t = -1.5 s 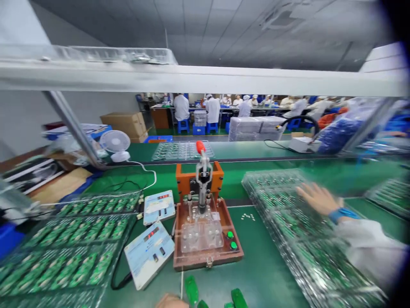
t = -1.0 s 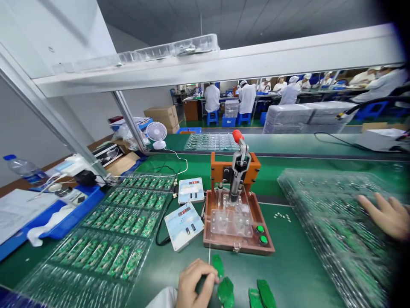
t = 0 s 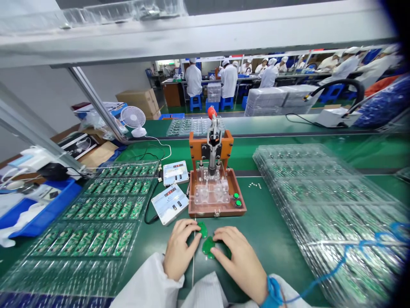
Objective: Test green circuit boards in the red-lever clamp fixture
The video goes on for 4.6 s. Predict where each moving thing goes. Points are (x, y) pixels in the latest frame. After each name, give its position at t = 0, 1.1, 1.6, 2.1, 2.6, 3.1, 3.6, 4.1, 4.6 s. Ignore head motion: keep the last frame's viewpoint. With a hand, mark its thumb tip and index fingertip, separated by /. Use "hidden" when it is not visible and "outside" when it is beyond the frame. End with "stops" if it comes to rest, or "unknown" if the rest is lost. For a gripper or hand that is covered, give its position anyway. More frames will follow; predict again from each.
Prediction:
red-handled clamp lever: (212, 113) (212, 113) (212, 113) (212, 113) (212, 113) (212, 102) (211, 159) (213, 164) (214, 164)
green oval circuit board: (202, 229) (202, 198) (205, 195) stops
green oval circuit board: (208, 246) (222, 199) (218, 195) (219, 196) (217, 194) (217, 194) (217, 194) (217, 194) hidden
left hand: (198, 232)/(200, 231) (200, 204)/(201, 199) (203, 199)/(205, 196) (203, 199)/(206, 197) (212, 228)/(219, 223) (219, 238)/(228, 230) (223, 240)/(229, 230) (227, 243)/(229, 235) (180, 202)/(179, 177)
right hand: (214, 249)/(214, 245) (224, 205)/(222, 197) (220, 199)/(217, 192) (220, 200)/(218, 196) (241, 151)/(238, 145) (209, 78)/(199, 90) (220, 180)/(206, 170) (215, 185)/(208, 174) (215, 186)/(210, 173)

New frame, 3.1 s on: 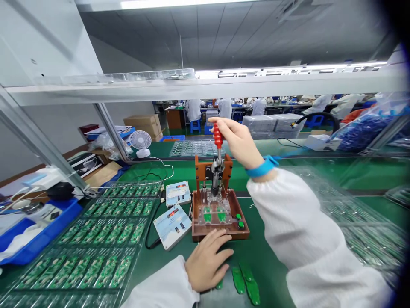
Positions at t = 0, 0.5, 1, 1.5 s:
red-handled clamp lever: (218, 137) (218, 180) (219, 185) (219, 185)
left hand: (224, 265)/(233, 254) (229, 266)/(234, 255) (233, 268)/(235, 260) (183, 224)/(182, 198)
right hand: (215, 121)/(207, 126) (225, 198)/(214, 188) (220, 204)/(215, 192) (220, 204)/(216, 191)

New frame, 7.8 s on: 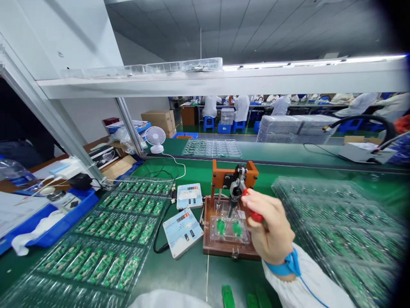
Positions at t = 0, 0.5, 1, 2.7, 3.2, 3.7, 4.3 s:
red-handled clamp lever: (252, 207) (239, 147) stops
green oval circuit board: (220, 226) (220, 226) (220, 226) outside outside outside outside
green oval circuit board: (237, 228) (237, 228) (237, 228) outside outside outside outside
right hand: (251, 215)/(243, 200) (236, 134)/(232, 144) (266, 176)/(263, 171) outside outside outside outside/(265, 296)

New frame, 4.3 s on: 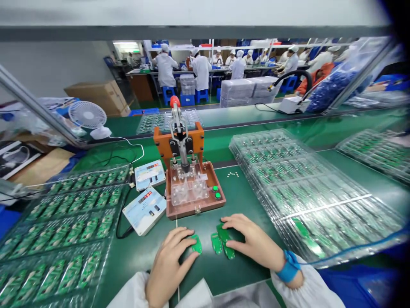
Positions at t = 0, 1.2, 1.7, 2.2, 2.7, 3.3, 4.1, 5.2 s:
red-handled clamp lever: (175, 103) (175, 103) (175, 103) (175, 105) (145, 139) (173, 162) (177, 163) (180, 162)
green oval circuit board: (196, 245) (183, 197) stops
green oval circuit board: (224, 234) (198, 193) (195, 192) stops
left hand: (195, 251)/(196, 245) (182, 199)/(183, 196) (178, 204)/(180, 199) (206, 231)/(212, 221) (208, 233)/(212, 223) (210, 230)/(212, 223) (210, 231)/(213, 229) (160, 213)/(156, 181)
right hand: (227, 242)/(222, 231) (196, 197)/(196, 190) (202, 186)/(200, 182) (179, 93)/(176, 103) (177, 145)/(142, 107) (189, 181)/(169, 174) (194, 182)/(176, 174) (190, 182)/(176, 173)

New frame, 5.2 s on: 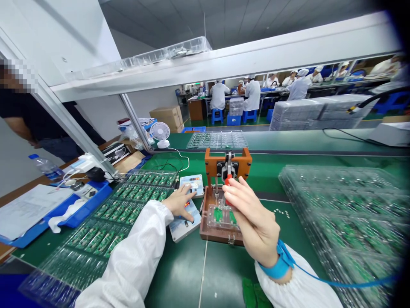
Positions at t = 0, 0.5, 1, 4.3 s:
left hand: (194, 225)/(195, 192) (187, 224)/(189, 191) (186, 227)/(190, 191) unknown
right hand: (234, 206)/(226, 196) (234, 207)/(224, 197) (234, 207)/(224, 196) (229, 205)/(222, 187)

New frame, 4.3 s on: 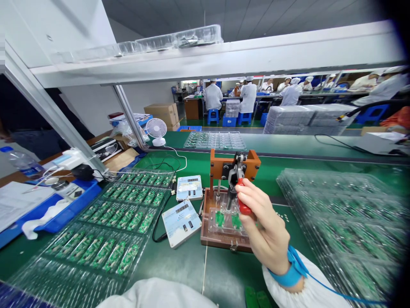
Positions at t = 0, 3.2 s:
red-handled clamp lever: (243, 198) (238, 133)
right hand: (240, 212)/(238, 194) (267, 169)/(266, 167)

